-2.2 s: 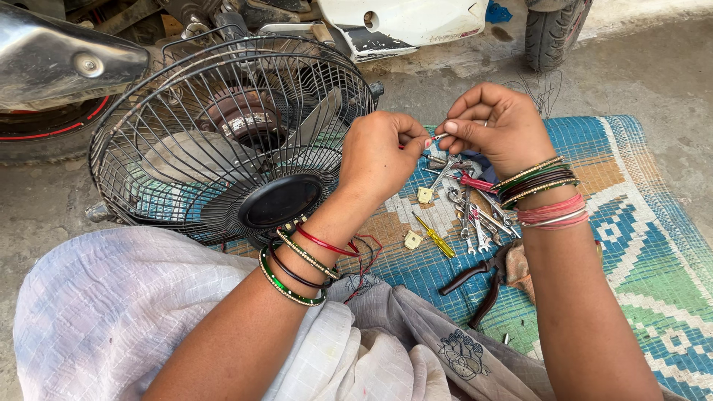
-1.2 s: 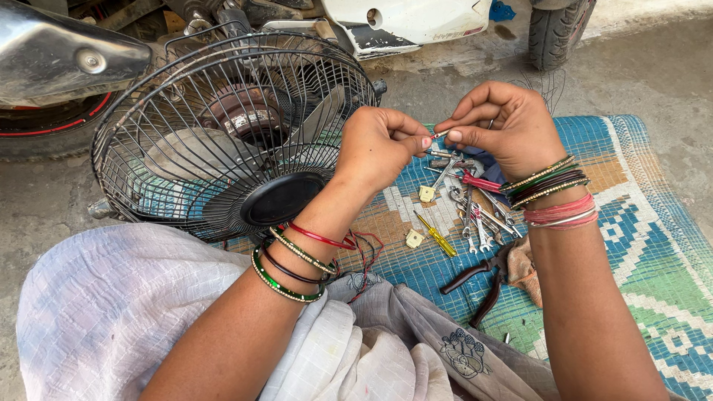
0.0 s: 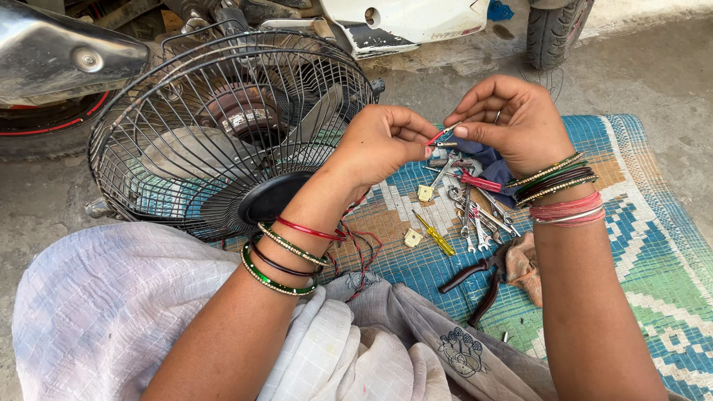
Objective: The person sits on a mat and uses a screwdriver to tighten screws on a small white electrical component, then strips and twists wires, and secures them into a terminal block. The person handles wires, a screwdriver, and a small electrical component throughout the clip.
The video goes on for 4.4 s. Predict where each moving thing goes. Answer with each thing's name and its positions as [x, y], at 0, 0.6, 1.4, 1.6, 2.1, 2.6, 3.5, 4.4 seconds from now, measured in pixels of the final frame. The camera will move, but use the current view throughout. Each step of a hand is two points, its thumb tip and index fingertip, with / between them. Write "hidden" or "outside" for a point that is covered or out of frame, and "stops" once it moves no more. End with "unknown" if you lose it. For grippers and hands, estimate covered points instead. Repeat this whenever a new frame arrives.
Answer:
metal plug pin: [448, 130] [448, 129] [446, 129] [444, 130] [442, 131] [444, 128] [450, 131] [476, 167]
left hand: [428, 153]/[438, 138] [435, 143]/[436, 135] [438, 140]/[437, 133] [435, 135]/[435, 135] [433, 134]/[432, 139] [439, 136]/[435, 134] [439, 134]/[439, 136] [461, 168]/[460, 159]
right hand: [457, 130]/[462, 109] [456, 132]/[459, 112] [454, 128]/[459, 110] [453, 131]/[457, 111] [452, 129]/[459, 110] [452, 128]/[460, 109] [436, 232]/[430, 231] [435, 239]/[433, 233]

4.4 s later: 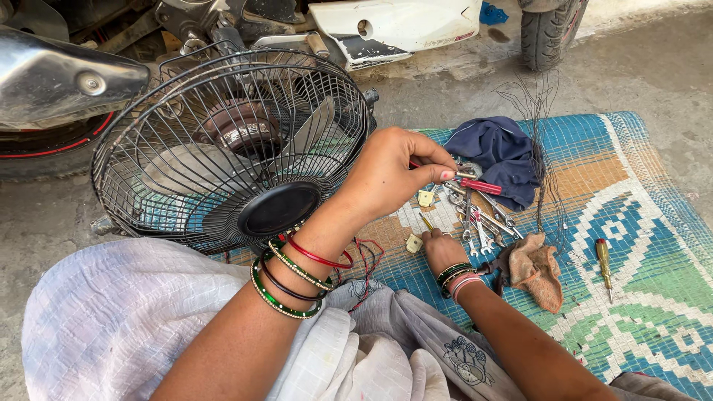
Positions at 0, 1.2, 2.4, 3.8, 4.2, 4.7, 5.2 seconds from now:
red and black wire: [417, 163] [414, 163] [400, 131] stops
metal plug pin: [466, 175] [462, 175] [437, 111] [433, 105] stops
left hand: [450, 176]/[450, 167] [448, 177]/[452, 167] [429, 134]/[413, 97] [416, 133]/[387, 81] stops
right hand: [432, 244]/[430, 238] [431, 242]/[425, 237] [442, 129]/[442, 118] [432, 131]/[427, 118] stops

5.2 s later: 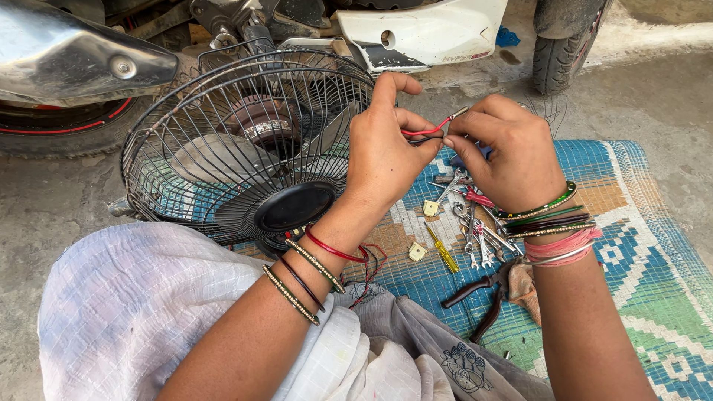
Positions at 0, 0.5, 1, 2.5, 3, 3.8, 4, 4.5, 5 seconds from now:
red and black wire: [421, 133] [421, 133] [419, 136] [414, 142] [415, 144] stops
yellow screwdriver: [442, 248] [442, 248] [442, 248] [524, 119] [524, 123] [522, 125] [522, 125] [522, 129] [524, 132]
metal plug pin: [459, 114] [457, 117] [456, 121] [446, 132] [448, 133] stops
left hand: [439, 138]/[415, 90] [440, 139]/[414, 89] [438, 137]/[414, 89] [427, 145]/[405, 102] [428, 147]/[406, 104] [430, 150]/[412, 104] stops
right hand: [451, 140]/[453, 128] [456, 144]/[455, 125] [449, 145]/[461, 132] [557, 115]/[558, 94] [559, 117]/[558, 98] [552, 110]/[555, 103] [552, 114]/[556, 98] [548, 122]/[553, 108] [551, 132]/[556, 110]

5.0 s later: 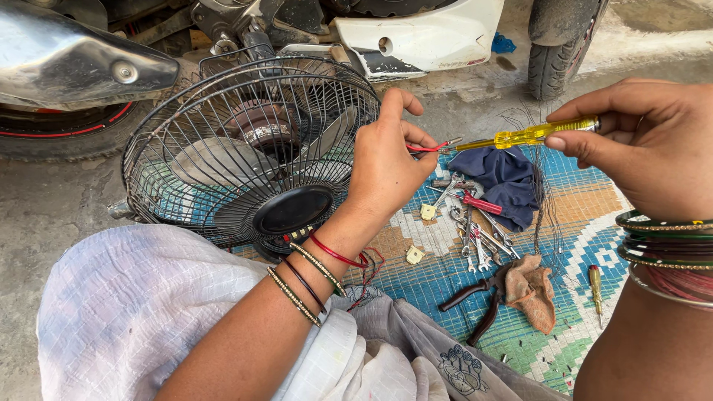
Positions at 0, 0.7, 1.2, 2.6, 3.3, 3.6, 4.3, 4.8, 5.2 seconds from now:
yellow screwdriver: [526, 136] [528, 134] [527, 134] [524, 129] [520, 125] [516, 126] [512, 119] [516, 120] [521, 116]
right hand: [552, 136]/[556, 115] [558, 128]/[562, 112] [558, 126]/[564, 110] [545, 116]/[556, 116] [534, 111]/[553, 110] [525, 105]/[556, 92] [544, 104]/[553, 93] [542, 79]/[559, 106] [535, 88]/[549, 77]

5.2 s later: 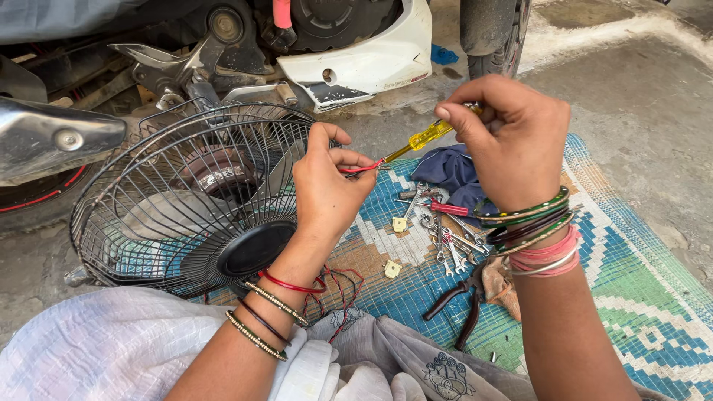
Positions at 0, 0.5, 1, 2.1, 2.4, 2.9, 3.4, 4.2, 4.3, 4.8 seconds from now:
yellow screwdriver: [432, 133] [428, 132] [427, 138] [414, 151] [416, 158] [433, 133] [428, 134] [426, 145] stops
metal plug pin: [382, 162] [381, 161] [382, 162] [385, 154] [385, 144] [385, 150] [386, 152] [385, 157] stops
right hand: [441, 105]/[451, 95] [447, 111]/[460, 99] [440, 99]/[465, 116] [429, 135]/[432, 134] [437, 137]/[442, 133] [456, 116]/[458, 107] [454, 123]/[455, 112] [452, 126]/[456, 121] [452, 126]/[458, 122] [454, 122]/[457, 131]

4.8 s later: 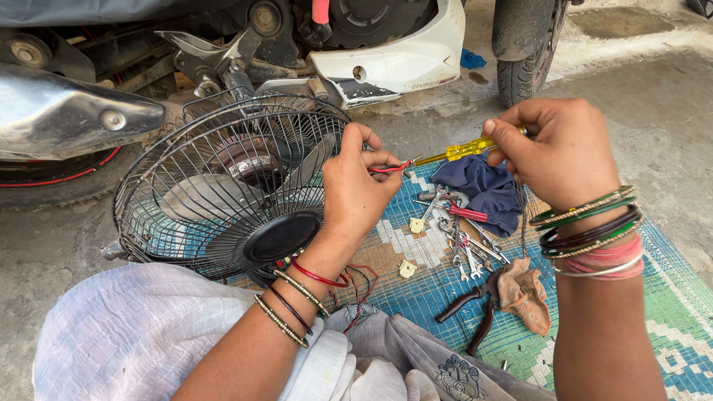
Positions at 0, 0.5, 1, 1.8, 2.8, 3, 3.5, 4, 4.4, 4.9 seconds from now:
red and black wire: [388, 170] [383, 171] [402, 172] [408, 184] [412, 190] [410, 191] [407, 188] [410, 183] [408, 179] [392, 175]
yellow screwdriver: [469, 148] [455, 182] [426, 252] [418, 257] stops
metal plug pin: [414, 160] [405, 159] [412, 167] [419, 181] [425, 187] [422, 187] [416, 186] [420, 179] [419, 176] [421, 172]
left hand: [397, 170]/[375, 145] [397, 174]/[384, 157] [406, 179]/[406, 166] [412, 190]/[412, 182] [416, 196]/[414, 186] [412, 198]/[408, 184] [409, 198]/[401, 181] [412, 191]/[407, 182] [410, 179]/[406, 179] [414, 175]/[416, 169]
right hand: [488, 126]/[490, 135] [464, 170]/[463, 175] [442, 256]/[440, 251] [415, 266]/[411, 260] [427, 230]/[427, 235] [436, 181]/[432, 166] [421, 195]/[416, 185] [426, 186]/[423, 176] stops

